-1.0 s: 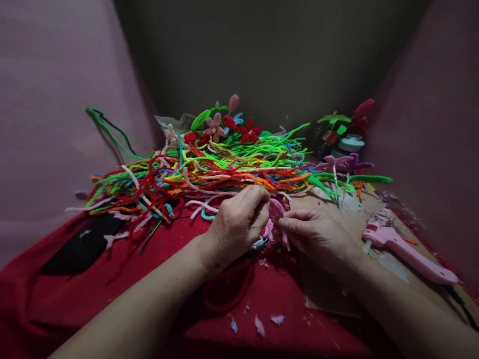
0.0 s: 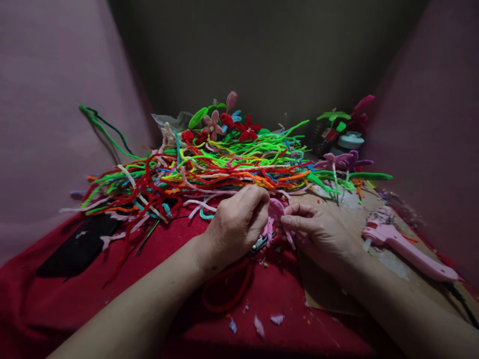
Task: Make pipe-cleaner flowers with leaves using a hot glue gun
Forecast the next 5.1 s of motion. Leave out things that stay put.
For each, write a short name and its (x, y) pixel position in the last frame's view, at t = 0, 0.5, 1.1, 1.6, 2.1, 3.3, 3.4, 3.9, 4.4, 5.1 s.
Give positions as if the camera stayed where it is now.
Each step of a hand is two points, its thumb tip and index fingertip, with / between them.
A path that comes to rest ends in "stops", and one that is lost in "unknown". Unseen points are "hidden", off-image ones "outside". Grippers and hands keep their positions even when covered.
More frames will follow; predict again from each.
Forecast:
pink pipe-cleaner petal bud: (275, 208) (275, 207) (278, 206) (282, 204) (286, 203) (286, 200) (289, 195) (283, 201) (284, 204) (305, 181)
left hand: (266, 205)/(272, 207) (264, 203)/(268, 206) (265, 206)/(271, 208) (269, 210)/(280, 208) (272, 214)/(281, 211) (275, 206)/(265, 186) (275, 203)/(263, 185) (284, 212)/(283, 216) (280, 211)/(280, 217) (268, 214)/(265, 221)
right hand: (281, 220)/(288, 219) (281, 215)/(288, 217) (285, 213)/(287, 217) (294, 214)/(293, 217) (301, 213)/(302, 216) (293, 208)/(297, 212) (293, 204)/(298, 206) (290, 213)/(292, 214) (288, 218)/(291, 214) (303, 201)/(306, 196)

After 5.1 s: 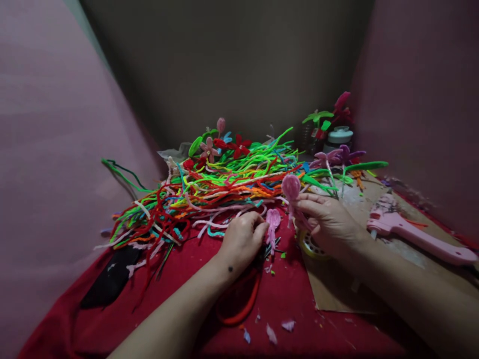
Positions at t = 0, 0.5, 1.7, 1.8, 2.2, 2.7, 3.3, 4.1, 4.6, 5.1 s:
pink pipe-cleaner petal bud: (291, 186) (294, 186) (287, 194) (287, 194) (296, 186) (283, 199) (279, 199) (272, 202) stops
pink pipe-cleaner petal: (273, 219) (279, 218) (278, 208) (278, 209) (269, 198) (280, 200) (276, 199) hidden hidden hidden
left hand: (268, 223)/(267, 229) (268, 225)/(267, 235) (273, 210)/(273, 224) (276, 215)/(274, 231) (273, 214)/(270, 222) (280, 216)/(280, 219) (285, 215)/(283, 223) (285, 215)/(276, 224) (284, 220)/(272, 218) (286, 223)/(280, 214)
right hand: (293, 206)/(296, 200) (294, 202)/(296, 201) (289, 209)/(288, 205) (288, 211)/(287, 205) (293, 201)/(295, 198) (286, 210)/(289, 209) (284, 210)/(286, 210) (282, 215)/(280, 215) (282, 220)/(282, 218) (279, 223)/(279, 221)

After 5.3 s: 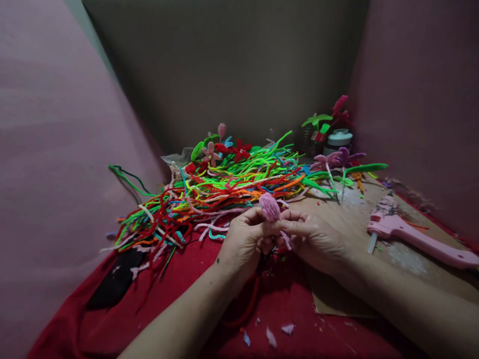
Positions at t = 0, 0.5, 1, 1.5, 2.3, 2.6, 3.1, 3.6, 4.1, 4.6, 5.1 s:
pink pipe-cleaner petal bud: (269, 207) (270, 211) (268, 215) (274, 224) (271, 220) (273, 215) (291, 198) (298, 189) stops
thin dark wire stem: hidden hidden hidden hidden hidden hidden (245, 244) (245, 244) (245, 244) (249, 237) (245, 218)
left hand: (284, 224)/(279, 217) (288, 231)/(288, 219) (287, 231)/(285, 226) (285, 230)/(286, 235) (286, 242)/(287, 233) (284, 234)/(283, 220) (255, 205)/(257, 222) (234, 223)/(237, 224) (246, 237)/(247, 241) (242, 232)/(244, 230) (242, 223)/(253, 217)
right hand: (279, 226)/(281, 225) (278, 231)/(276, 224) (276, 233)/(276, 220) (275, 238)/(267, 219) (270, 241)/(260, 223) (269, 236)/(261, 213) (281, 218)/(280, 211) (288, 208)/(288, 202) stops

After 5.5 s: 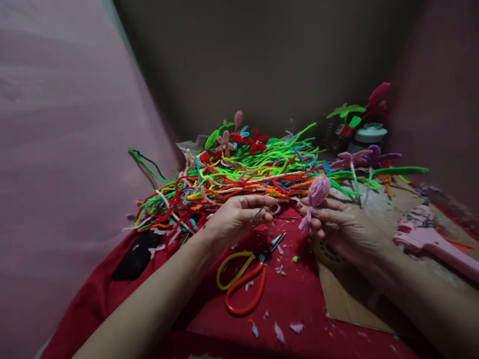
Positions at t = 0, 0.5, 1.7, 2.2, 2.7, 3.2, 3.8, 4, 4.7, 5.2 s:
pink pipe-cleaner petal bud: (318, 190) (318, 191) (322, 191) (322, 191) (317, 194) (311, 194) (307, 195) stops
thin dark wire stem: (259, 212) hidden (296, 222) (298, 220) hidden hidden hidden hidden hidden hidden
left hand: (270, 212)/(276, 204) (285, 217)/(295, 206) (294, 230)/(295, 236) (295, 226)/(300, 208) (290, 235)/(305, 210) (289, 237)/(300, 213) (296, 226)/(303, 218) (291, 237)/(304, 220) (287, 242)/(301, 219) (303, 248)/(304, 225)
right hand: (306, 210)/(305, 202) (307, 209)/(305, 203) (308, 207)/(309, 203) (307, 208)/(309, 208) (305, 213)/(304, 208) (303, 209)/(300, 212) (302, 214)/(294, 210) (301, 216)/(296, 214) (301, 217)/(296, 219) (301, 217)/(297, 219)

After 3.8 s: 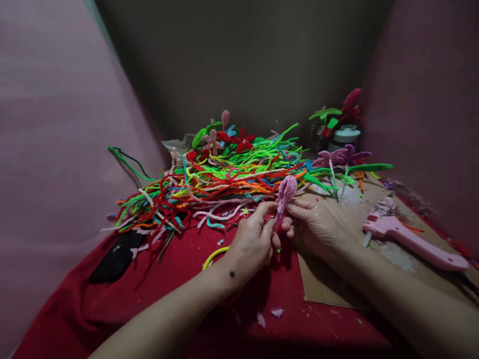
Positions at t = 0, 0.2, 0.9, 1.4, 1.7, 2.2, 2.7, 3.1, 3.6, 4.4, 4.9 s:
pink pipe-cleaner petal bud: (287, 189) (286, 191) (282, 192) (285, 192) (285, 191) (282, 194) (281, 194) (279, 197) (273, 191) (289, 197) (289, 197)
thin dark wire stem: hidden hidden hidden hidden hidden (275, 257) (290, 256) (302, 256) (287, 240) (273, 243) (264, 245)
left hand: (277, 219)/(285, 211) (273, 229)/(285, 213) (269, 235)/(282, 212) (283, 239)/(285, 218) (280, 232)/(285, 220) (282, 211)/(281, 206) (289, 213)/(287, 212) (299, 220)/(293, 215) (289, 211)/(289, 208) (289, 217)/(299, 226) (290, 218)/(293, 227)
right hand: (282, 207)/(275, 204) (282, 209)/(278, 208) (282, 210)/(277, 212) (282, 209)/(278, 212) (282, 209)/(285, 216) (280, 211)/(282, 220) (285, 211)/(286, 215) (290, 215)/(296, 215) (283, 212)/(287, 211) (291, 200)/(291, 173) (290, 203)/(286, 181)

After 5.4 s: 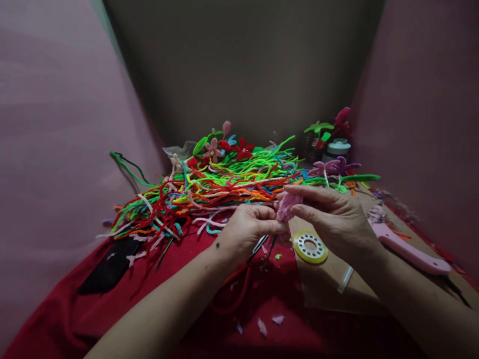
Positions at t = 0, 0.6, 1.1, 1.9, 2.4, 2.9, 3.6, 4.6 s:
pink pipe-cleaner petal bud: (289, 205) (267, 198) (262, 195) (256, 190) (263, 196) (269, 197) (276, 207) (267, 196)
thin dark wire stem: (270, 249) (257, 259) (258, 255) (258, 245) (254, 252) (261, 251) (257, 251) (258, 261)
yellow tape roll: (310, 246) (316, 240) (292, 219) (293, 222) (299, 224) (299, 228) stops
left hand: (292, 228)/(290, 233) (275, 218)/(271, 219) (272, 213)/(278, 210) (264, 207)/(268, 205) (268, 216)/(273, 210) (277, 217)/(284, 210) (276, 226)/(282, 225) (274, 216)/(278, 215)
right hand: (292, 207)/(287, 186) (312, 246)/(297, 218) (293, 227)/(287, 193) (293, 231)/(285, 192) (296, 226)/(291, 195) (305, 219)/(283, 203) (297, 231)/(288, 233) (289, 228)/(295, 239)

